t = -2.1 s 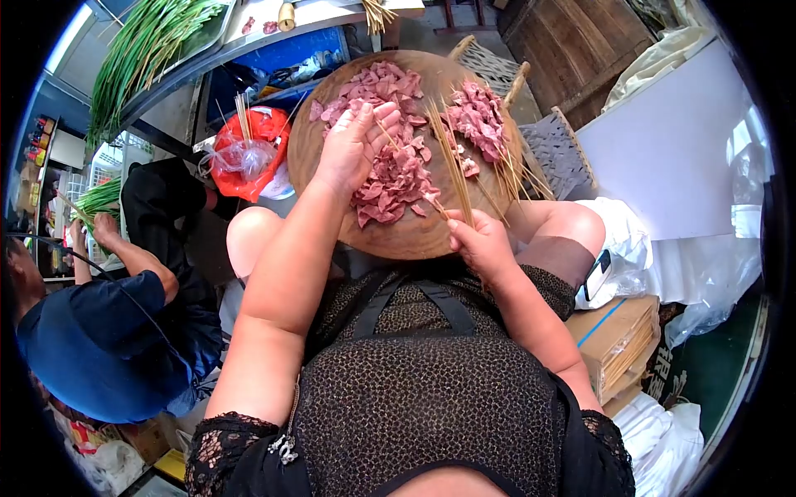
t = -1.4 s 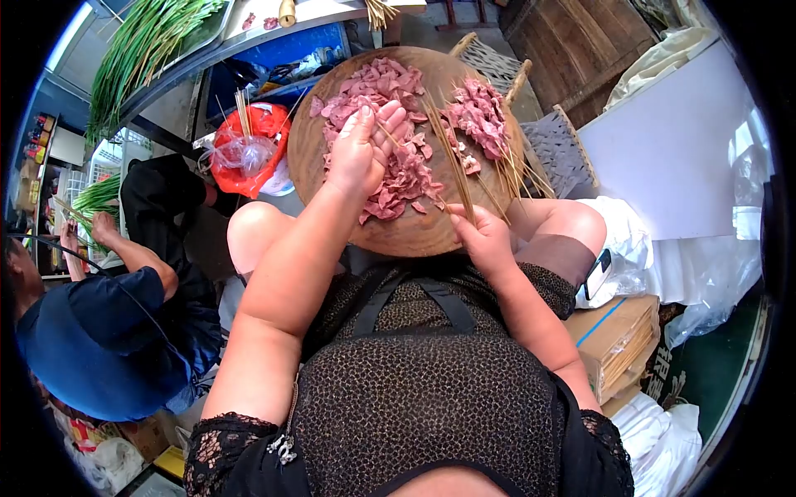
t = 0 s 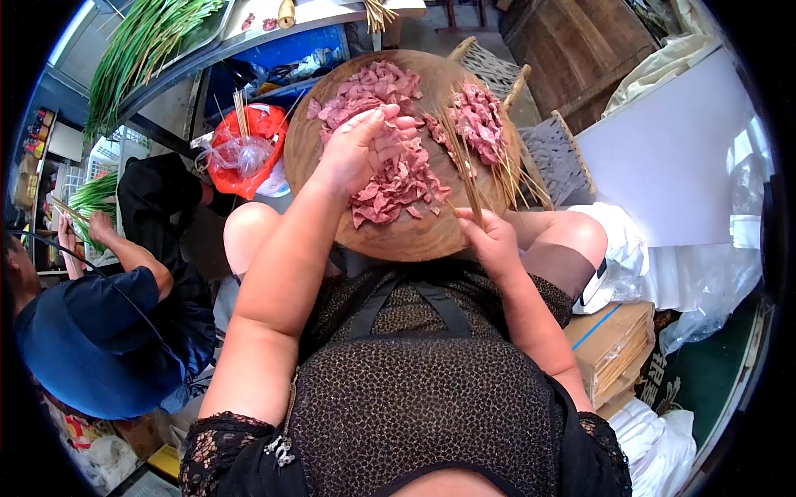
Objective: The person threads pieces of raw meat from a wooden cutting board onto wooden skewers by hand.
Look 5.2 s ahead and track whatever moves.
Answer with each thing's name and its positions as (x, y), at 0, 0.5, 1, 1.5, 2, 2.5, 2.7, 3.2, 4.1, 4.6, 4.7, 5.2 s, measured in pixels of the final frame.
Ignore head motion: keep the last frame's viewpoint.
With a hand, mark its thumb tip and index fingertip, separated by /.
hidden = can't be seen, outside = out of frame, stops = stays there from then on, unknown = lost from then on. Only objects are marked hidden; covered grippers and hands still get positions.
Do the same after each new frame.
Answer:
bunch of bare wooden skewers: (468, 178) (456, 173) (435, 166) (499, 152) (517, 162) (454, 185) (457, 180) (463, 182) (472, 180) (463, 173) (465, 168) (471, 173)
wooden skewer: (424, 171) (417, 169) (400, 169) (466, 162) (469, 170) (469, 170) (469, 170) (469, 170) (469, 170) hidden hidden hidden
wooden skewer: hidden hidden hidden hidden hidden (430, 188) (419, 178) (422, 178) (428, 176) (425, 165) (425, 160) (431, 166)
piece of raw meat: (389, 118) (395, 128) (390, 134) (438, 129) (441, 130) hidden hidden hidden hidden hidden hidden hidden
piece of raw meat: hidden hidden hidden hidden (378, 163) (362, 118) (368, 118) (379, 126) (397, 126) (418, 151) (430, 167) (436, 173)
left hand: (380, 113)/(398, 110) (381, 120)/(398, 114) (388, 124)/(396, 125) (359, 99)/(357, 92) (381, 173)/(371, 164) (366, 122)/(370, 116) (365, 117)/(375, 112) (374, 122)/(385, 121) (388, 122)/(405, 121) (416, 153)/(429, 155) (428, 174)/(435, 174) (360, 163)/(368, 154)
right hand: (462, 222)/(456, 212) (447, 214)/(439, 207) (421, 208)/(417, 200) (487, 180)/(483, 174) (507, 205)/(499, 195) (456, 219)/(455, 232) (450, 216)/(445, 207) (456, 217)/(452, 209) (459, 215)/(454, 207) (446, 201)/(442, 194) (448, 195)/(443, 187) (455, 205)/(451, 197)

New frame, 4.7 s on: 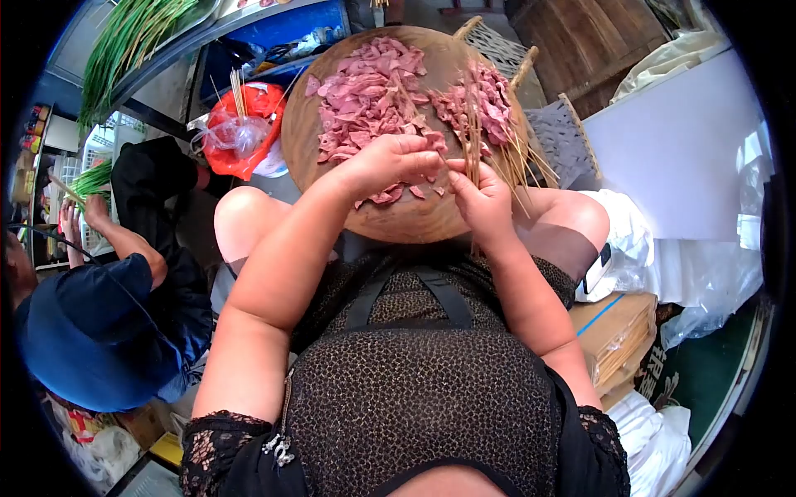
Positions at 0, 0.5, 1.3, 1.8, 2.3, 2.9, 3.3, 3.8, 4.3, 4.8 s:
bunch of bare wooden skewers: (473, 147) (478, 152) (457, 161) (463, 162) (464, 158) (485, 154) (476, 160) (471, 163) (468, 163) (472, 158)
wooden skewer: (430, 137) (436, 144) (412, 157) (418, 157) (421, 151) (442, 143) (427, 152) (423, 155) (421, 152) (422, 147)
piece of raw meat: (435, 144) (442, 151) (424, 171) (429, 168) (429, 163) (447, 153) (437, 165) stops
piece of raw meat: hidden (368, 135) (366, 99) (385, 106) (409, 129) (439, 137) (426, 148) stops
piece of raw meat: hidden hidden hidden hidden hidden (401, 134) (387, 103) (383, 95) (387, 100) (397, 96)
left hand: (434, 152)/(440, 152) (361, 140)/(369, 131) (371, 98)/(377, 98) (384, 103)/(392, 110) (411, 125)/(420, 129) (407, 139)/(388, 142) (381, 104)/(386, 102) (381, 95)/(389, 96) (385, 99)/(394, 100) (388, 93)/(404, 90)
right hand: (454, 175)/(449, 166) (462, 185)/(458, 176) (445, 197)/(441, 189) (451, 195)/(448, 186) (449, 191)/(445, 183) (467, 188)/(462, 177) (457, 195)/(454, 185) (457, 199)/(453, 189) stops

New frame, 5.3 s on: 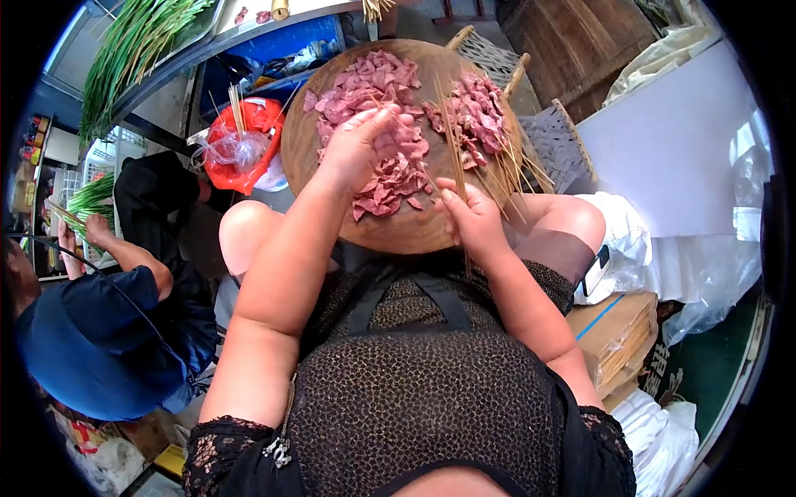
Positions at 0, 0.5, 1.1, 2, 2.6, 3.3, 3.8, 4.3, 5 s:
bunch of bare wooden skewers: (455, 158) (419, 159) (481, 168) (458, 183) (461, 183) (463, 180) (464, 181) (485, 163) (483, 172)
wooden skewer: (413, 152) (387, 148) (440, 145) (414, 174) (416, 174) (423, 172) (424, 173) (445, 151) (442, 160)
piece of raw meat: (419, 168) (433, 165) (450, 162) (430, 194) (433, 195) (438, 193) (437, 194) (455, 165) (452, 175)
piece of raw meat: (397, 118) (379, 121) (436, 131) hidden hidden hidden hidden hidden hidden
piece of raw meat: hidden hidden (387, 165) (358, 100) (363, 101) (373, 107) (386, 113) (433, 127) (429, 141)
left hand: (386, 113)/(400, 111) (379, 116)/(385, 115) (389, 175)/(378, 174) (359, 99)/(372, 99) (359, 102)/(369, 100) (367, 108)/(379, 105) (376, 108)/(389, 107) (392, 127)/(396, 121) (394, 144)/(387, 142)
right hand: (445, 195)/(439, 188) (410, 198)/(402, 194) (466, 201)/(456, 193) (453, 225)/(445, 220) (459, 226)/(451, 221) (461, 222)/(455, 215) (460, 221)/(452, 217) (474, 200)/(465, 193) (472, 209)/(464, 205)

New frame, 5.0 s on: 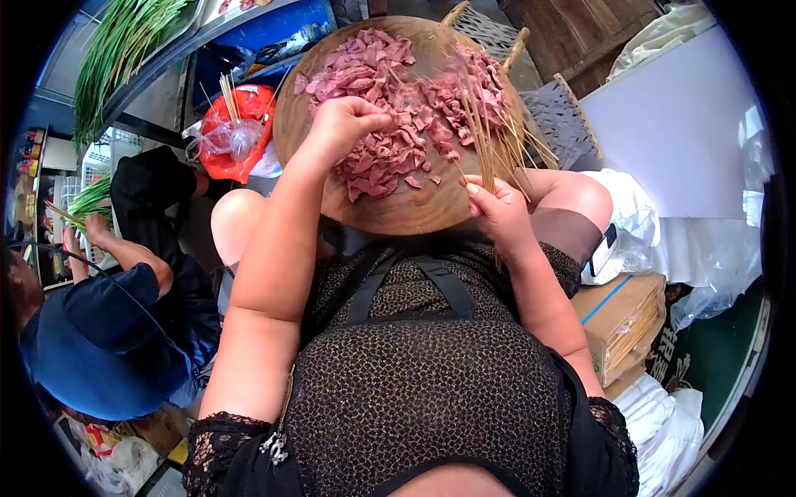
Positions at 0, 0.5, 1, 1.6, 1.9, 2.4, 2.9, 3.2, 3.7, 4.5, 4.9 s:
bunch of bare wooden skewers: (483, 148) (463, 160) (463, 161) (470, 159) (466, 157) (464, 155) (503, 117) (512, 127) (453, 150) stops
wooden skewer: (438, 135) (418, 151) (418, 152) (425, 150) (420, 148) (419, 149) (472, 134) stops
wooden skewer: hidden hidden hidden hidden hidden hidden hidden hidden (438, 146) (408, 145) (412, 145)
piece of raw meat: (449, 152) (434, 173) (435, 175) (438, 173) (434, 171) (432, 171) (470, 135) (470, 135) hidden hidden hidden
piece of raw meat: (388, 117) (361, 89) (364, 88) (374, 93) (384, 101) (396, 105) (439, 95) (437, 96) hidden hidden hidden
pale fatty piece of meat: hidden hidden hidden hidden hidden hidden hidden (412, 113) (377, 106) (370, 94) (374, 96)
left hand: (387, 121)/(379, 120) (360, 94)/(364, 86) (359, 88)/(365, 87) (368, 91)/(375, 94) (379, 95)/(390, 102) (383, 92)/(398, 93) (373, 97)/(375, 91) (405, 134)/(418, 126) (380, 110)/(379, 105) (364, 92)/(376, 92) (373, 93)/(383, 93)
right hand: (472, 187)/(463, 183) (460, 205)/(452, 200) (460, 206)/(452, 201) (465, 201)/(457, 196) (459, 198)/(450, 194) (459, 196)/(447, 195) (502, 147)/(499, 138) (518, 162)/(517, 148) (464, 184)/(463, 196) (441, 182)/(437, 174) (443, 183)/(439, 177)

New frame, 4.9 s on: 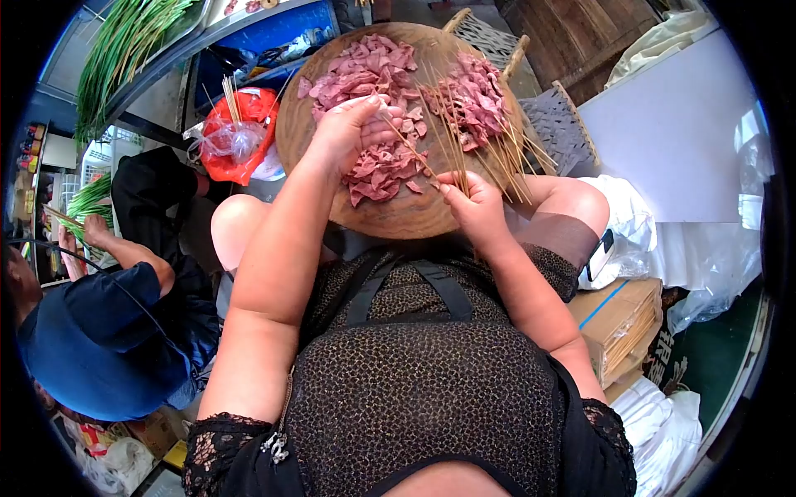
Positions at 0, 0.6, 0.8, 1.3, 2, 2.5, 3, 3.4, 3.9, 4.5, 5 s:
bunch of bare wooden skewers: (455, 153) (459, 151) (460, 149) (484, 144) (459, 153) (456, 154) (457, 151) (458, 148) (443, 153) (475, 151) (475, 156)
wooden skewer: (414, 150) (419, 149) (421, 144) (443, 139) (417, 149) (417, 151) (417, 146) (417, 142) (410, 147) (435, 135) (436, 139)
pale fatty piece of meat: (378, 102) (405, 113) (424, 138) (454, 156) (433, 170) (429, 167) (429, 163) (429, 159) (408, 138) (430, 127) (431, 131)
piece of raw meat: hidden hidden hidden (384, 100) (376, 98) (387, 104) (393, 104) (410, 118) (395, 116) (419, 108) (420, 112)
left hand: (377, 98)/(386, 99) (397, 103)/(408, 109) (423, 133)/(433, 141) (382, 128)/(389, 119) (375, 95)/(387, 96) (389, 104)/(399, 104) (378, 98)/(395, 98) (398, 111)/(413, 113) (384, 104)/(396, 104) (380, 165)/(384, 156) (383, 160)/(382, 154)
right hand: (445, 188)/(440, 182) (445, 186)/(441, 180) (445, 180)/(440, 175) (466, 179)/(463, 173) (448, 191)/(444, 186) (443, 188)/(441, 183) unknown

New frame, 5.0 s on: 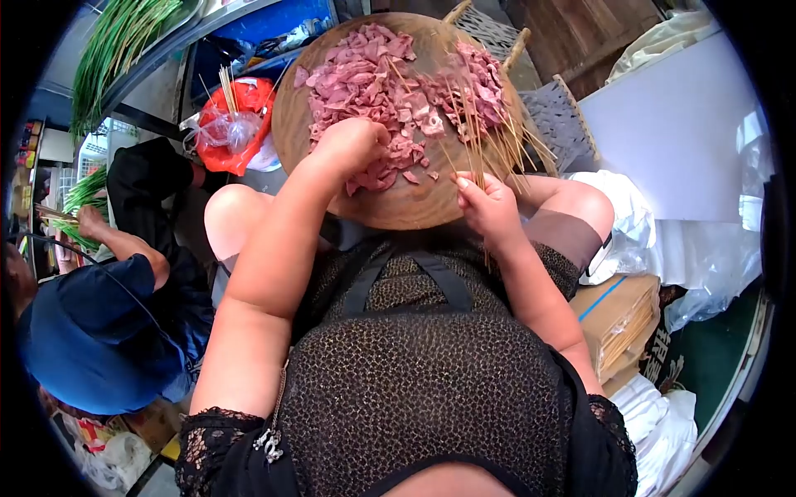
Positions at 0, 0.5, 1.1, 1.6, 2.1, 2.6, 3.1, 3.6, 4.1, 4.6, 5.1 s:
bunch of bare wooden skewers: (474, 147) (468, 152) (462, 158) (459, 158) (461, 158) (458, 156) (462, 152) (454, 153) (453, 137) (471, 144) (454, 139)
wooden skewer: (434, 128) (426, 138) (416, 149) (414, 147) (414, 147) (413, 146) (415, 143) (410, 141) (402, 121) (418, 124) (403, 128)
pale fatty piece of meat: (429, 121) (424, 133) (419, 148) (417, 148) (417, 146) (416, 145) (417, 139) (412, 139) (407, 118) (418, 124) (409, 132)
piece of raw meat: hidden (384, 139) (366, 84) (363, 75) (362, 73) (359, 72) (369, 76) (369, 80) (380, 94) (387, 85) (378, 81)
left hand: (380, 149)/(379, 144) (379, 146)/(381, 139) (358, 83)/(381, 82) (358, 73)/(377, 71) (353, 72)/(372, 70) (354, 72)/(370, 72) (362, 75)/(383, 74) (364, 78)/(386, 77) (387, 98)/(403, 92) (375, 99)/(384, 81) (372, 75)/(392, 75)

